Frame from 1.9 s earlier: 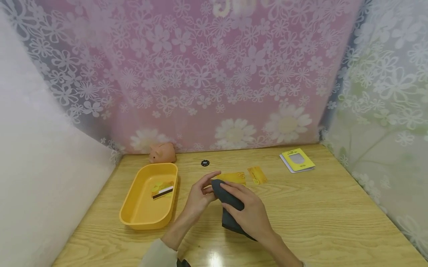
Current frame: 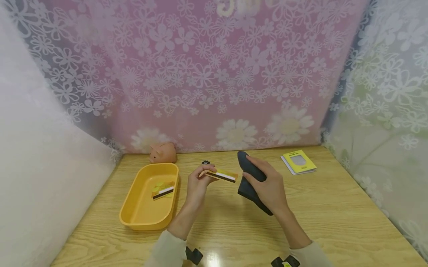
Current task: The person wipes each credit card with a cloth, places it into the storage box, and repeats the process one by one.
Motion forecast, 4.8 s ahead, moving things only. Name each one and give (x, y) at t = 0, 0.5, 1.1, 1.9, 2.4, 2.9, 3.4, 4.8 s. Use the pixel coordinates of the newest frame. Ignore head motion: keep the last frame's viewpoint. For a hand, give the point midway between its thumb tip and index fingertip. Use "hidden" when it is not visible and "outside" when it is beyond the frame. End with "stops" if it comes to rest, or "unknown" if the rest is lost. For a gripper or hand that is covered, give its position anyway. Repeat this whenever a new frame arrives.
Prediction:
dark gray cloth: (251, 182) (251, 179) (248, 180) (230, 193) (238, 187) (249, 182) (247, 182) (246, 184)
yellow credit card: (223, 175) (224, 166) (225, 167) (233, 165) (222, 168) stops
right hand: (249, 165) (251, 162) (246, 165) (225, 179) (234, 173) (248, 167) (244, 167) (244, 169)

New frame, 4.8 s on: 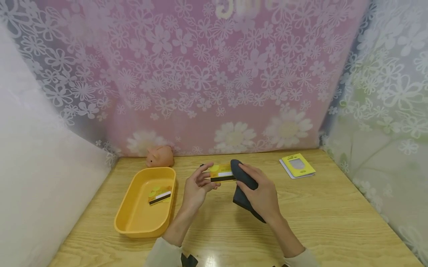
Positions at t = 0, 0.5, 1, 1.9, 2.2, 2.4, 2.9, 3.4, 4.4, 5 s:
dark gray cloth: (245, 189) (247, 188) (226, 202) (239, 192) (247, 189) (250, 187) (252, 186) (256, 184) (263, 182) (277, 187)
yellow credit card: (222, 172) (223, 172) (228, 172) (221, 173) (222, 171) (221, 171) (197, 160) (177, 160) (157, 182) (160, 192)
left hand: (219, 173) (219, 172) (221, 174) (219, 173) (217, 173) (216, 171) (192, 161) (171, 161) (152, 183) (154, 192)
right hand: (243, 174) (244, 172) (222, 187) (236, 178) (246, 172) (249, 171) (252, 168) (257, 165) (263, 164) (275, 168)

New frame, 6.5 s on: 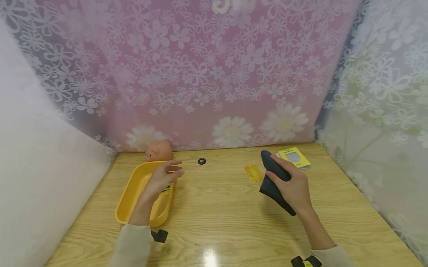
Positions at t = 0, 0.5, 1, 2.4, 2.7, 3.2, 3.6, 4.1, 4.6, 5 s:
dark gray cloth: (274, 182) (278, 186) (281, 187) (283, 189) (282, 189) (281, 189) (279, 189) (272, 189) (250, 192) (231, 196)
yellow credit card: (254, 174) (254, 174) (254, 174) (254, 173) (253, 175) (251, 176) (251, 177) (245, 172) (230, 172) (235, 171)
left hand: (188, 166) (228, 165) (250, 168) (255, 169) (254, 173) (252, 177) (252, 175) (242, 170) (230, 172) (227, 173)
right hand: (274, 164) (277, 168) (280, 170) (281, 171) (280, 171) (280, 171) (278, 172) (269, 171) (245, 177) (225, 182)

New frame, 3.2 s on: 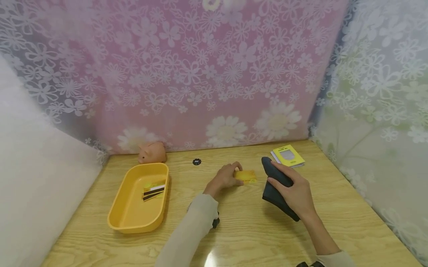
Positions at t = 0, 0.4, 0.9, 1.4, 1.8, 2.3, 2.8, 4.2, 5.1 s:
dark gray cloth: (276, 188) (274, 188) (267, 188) (244, 192) (226, 197) (225, 195) (240, 192) (217, 198) (241, 185)
yellow credit card: (245, 177) (245, 177) (239, 173) (224, 174) (228, 172) (224, 170) (213, 178) (218, 170) (214, 174)
left hand: (247, 177) (247, 174) (237, 170) (224, 172) (221, 173) (217, 174) (208, 176) stops
right hand: (274, 170) (273, 171) (264, 171) (240, 177) (220, 183) (220, 182) (236, 178) (211, 184) (238, 169)

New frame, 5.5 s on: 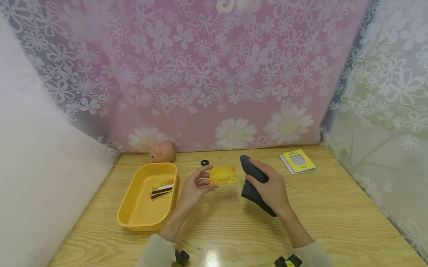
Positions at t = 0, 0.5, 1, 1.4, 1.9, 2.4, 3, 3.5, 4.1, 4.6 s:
dark gray cloth: (254, 185) (233, 194) (226, 202) (239, 194) (254, 185) (253, 185) (253, 186) (254, 186) (252, 186) (244, 190)
right hand: (252, 169) (229, 180) (221, 188) (234, 179) (253, 168) (252, 169) (251, 169) (251, 169) (249, 169) (239, 174)

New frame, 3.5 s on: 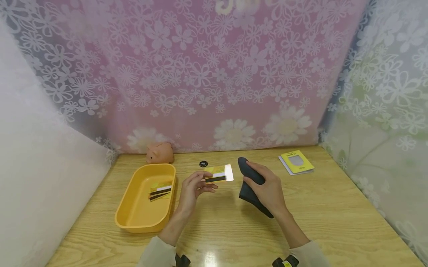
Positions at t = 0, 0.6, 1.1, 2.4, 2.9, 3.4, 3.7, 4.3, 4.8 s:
dark gray cloth: (252, 187) (251, 187) (242, 191) (237, 198) (250, 194) (256, 193) (240, 200) (230, 203) (251, 195)
yellow credit card: (219, 174) (222, 175) (221, 177) (218, 178) (223, 177) (224, 177) (219, 178) (229, 174) (222, 177)
left hand: (213, 175) (217, 176) (219, 176) (222, 178) (219, 177) (219, 177) (222, 178) (223, 177) (218, 177)
right hand: (250, 170) (248, 170) (238, 175) (232, 182) (246, 178) (252, 177) (235, 185) (225, 187) (247, 179)

